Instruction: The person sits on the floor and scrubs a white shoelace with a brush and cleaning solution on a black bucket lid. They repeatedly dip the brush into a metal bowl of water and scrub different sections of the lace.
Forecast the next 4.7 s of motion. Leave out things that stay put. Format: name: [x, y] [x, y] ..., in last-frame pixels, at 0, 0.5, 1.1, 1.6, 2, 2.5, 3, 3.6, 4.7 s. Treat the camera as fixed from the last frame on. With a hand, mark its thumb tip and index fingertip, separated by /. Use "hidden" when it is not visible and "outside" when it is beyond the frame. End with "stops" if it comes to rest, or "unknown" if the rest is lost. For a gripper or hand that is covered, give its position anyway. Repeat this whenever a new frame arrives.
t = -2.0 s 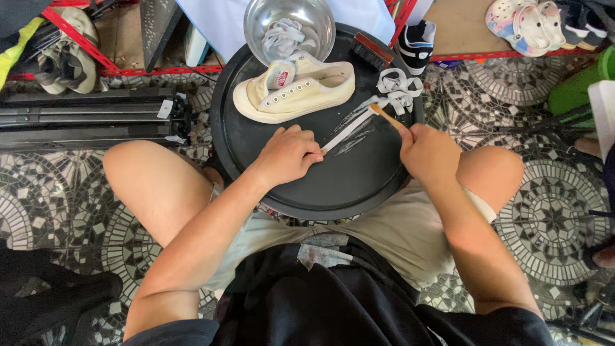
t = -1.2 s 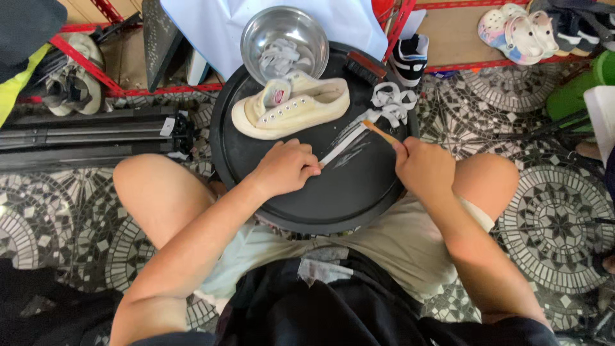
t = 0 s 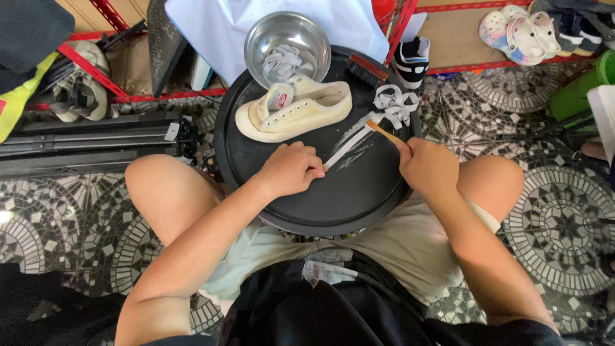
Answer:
wooden toothbrush: [390, 137] [364, 150] [369, 151] [373, 155] [381, 143] [385, 143] [391, 139] [362, 160] [381, 135]
right hand: [400, 147]/[410, 158] [381, 159]/[387, 164] [383, 160]/[395, 167] [386, 172]/[387, 168] [395, 163]/[400, 169] [398, 165]/[397, 163] [405, 158]/[400, 155] [387, 179]/[379, 176] [399, 155]/[388, 136]

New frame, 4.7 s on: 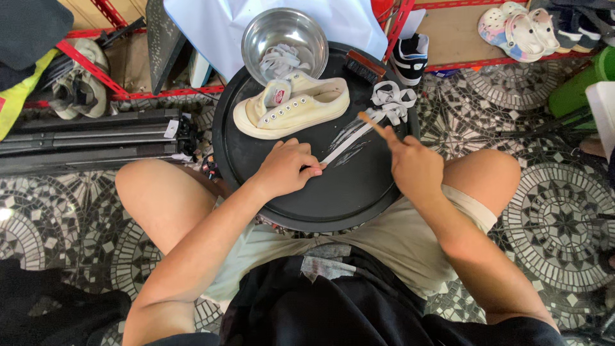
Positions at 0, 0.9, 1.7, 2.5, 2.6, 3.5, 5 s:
wooden toothbrush: [380, 130] [373, 147] [378, 135] [383, 132] [355, 154] [357, 156] [390, 131]
right hand: [397, 150]/[386, 131] [389, 165]/[386, 164] [396, 154]/[399, 158] [404, 154]/[400, 149] [382, 169]/[374, 167] [384, 172]/[371, 171] [411, 153]/[395, 136]

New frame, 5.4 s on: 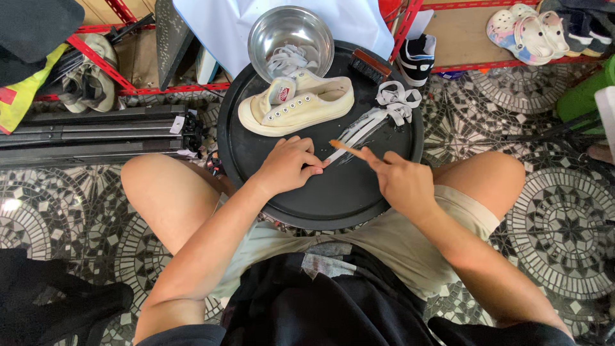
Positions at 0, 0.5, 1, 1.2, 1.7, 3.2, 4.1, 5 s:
wooden toothbrush: [356, 152] [395, 126] [363, 156] [375, 150] [392, 137] [392, 135] [396, 127] [385, 143]
right hand: [383, 169]/[360, 152] [413, 150]/[403, 128] [375, 174]/[374, 171] [390, 169]/[389, 170] [411, 158]/[401, 147] [412, 155]/[409, 157] [413, 151]/[400, 129] [404, 160]/[400, 162]

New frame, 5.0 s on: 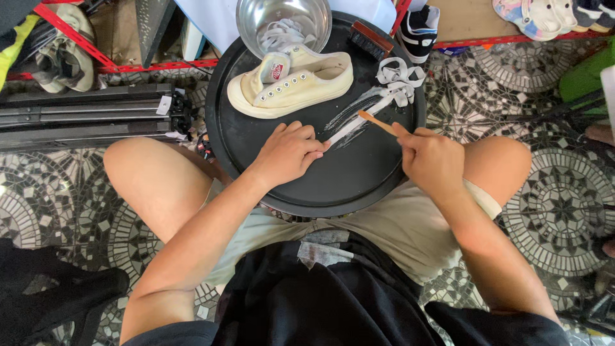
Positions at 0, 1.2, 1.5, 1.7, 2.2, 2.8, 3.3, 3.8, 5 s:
wooden toothbrush: [383, 126] [416, 95] [477, 88] [479, 94] [449, 92] [508, 66] [505, 42] [400, 51] [407, 77]
white shoelace: [387, 97] [388, 99] [398, 89] [399, 87] [396, 108] [423, 126] [335, 139] [244, 153] [321, 155]
left hand: [322, 154]/[320, 155] [344, 116]/[347, 124] [372, 106]/[377, 118] [379, 105]/[380, 117] [394, 103]/[397, 103] [401, 135]/[387, 138] [242, 165]/[239, 177] [130, 167]/[155, 168] [310, 139]/[304, 144]
right hand: [404, 144]/[399, 146] [427, 116]/[426, 105] [472, 114]/[452, 131] [477, 121]/[454, 137] [395, 132]/[419, 129] [460, 121]/[480, 136] [453, 93]/[494, 106] [378, 102]/[415, 92] [411, 121]/[426, 115]

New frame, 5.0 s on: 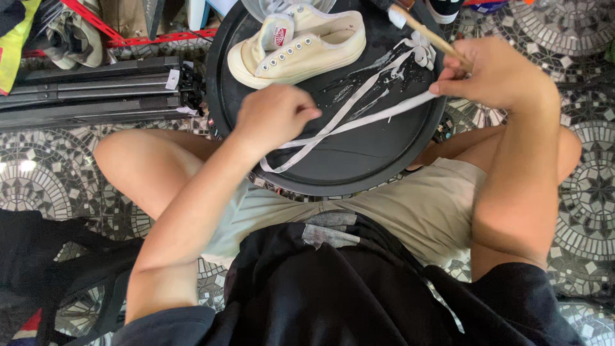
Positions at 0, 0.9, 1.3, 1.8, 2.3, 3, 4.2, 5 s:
wooden toothbrush: [432, 38] [464, 44] [431, 42] [450, 26] [423, 34] [395, 38] [389, 46] [403, 27]
white shoelace: [332, 130] [387, 123] [321, 141] [274, 137] [311, 120] [306, 128] [286, 132] [311, 120]
left hand: [318, 112]/[312, 118] [406, 60]/[414, 62] [254, 100]/[269, 90] [352, 137]/[350, 131] [301, 119]/[304, 134] [295, 131]/[282, 135] [259, 135]/[261, 130] [306, 145]/[303, 114]
right hand: [434, 91]/[452, 83] [454, 101]/[482, 93] [427, 92]/[451, 84] [409, 57]/[448, 47] [412, 77]/[439, 63] [393, 90]/[412, 73] [372, 95]/[399, 79] [381, 87]/[407, 70]

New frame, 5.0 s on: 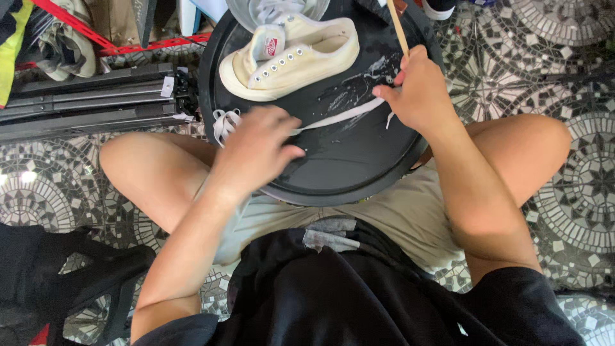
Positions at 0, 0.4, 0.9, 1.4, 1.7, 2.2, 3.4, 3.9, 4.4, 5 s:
wooden toothbrush: [399, 29] [387, 34] [388, 36] [390, 37] [404, 32] [429, 14] outside outside outside outside
white shoelace: [307, 127] [302, 130] [293, 123] [287, 122] [318, 115] [319, 119] [254, 135] stops
left hand: [302, 153]/[298, 122] [288, 138]/[287, 131] [262, 131]/[267, 131] [284, 147]/[266, 140] [321, 145]/[309, 122] [326, 151]/[313, 122] stops
right hand: [377, 90]/[404, 72] [381, 97]/[402, 77] [375, 96]/[402, 77] [375, 92]/[401, 78] [390, 85]/[413, 72] [402, 73]/[432, 56] outside outside outside outside

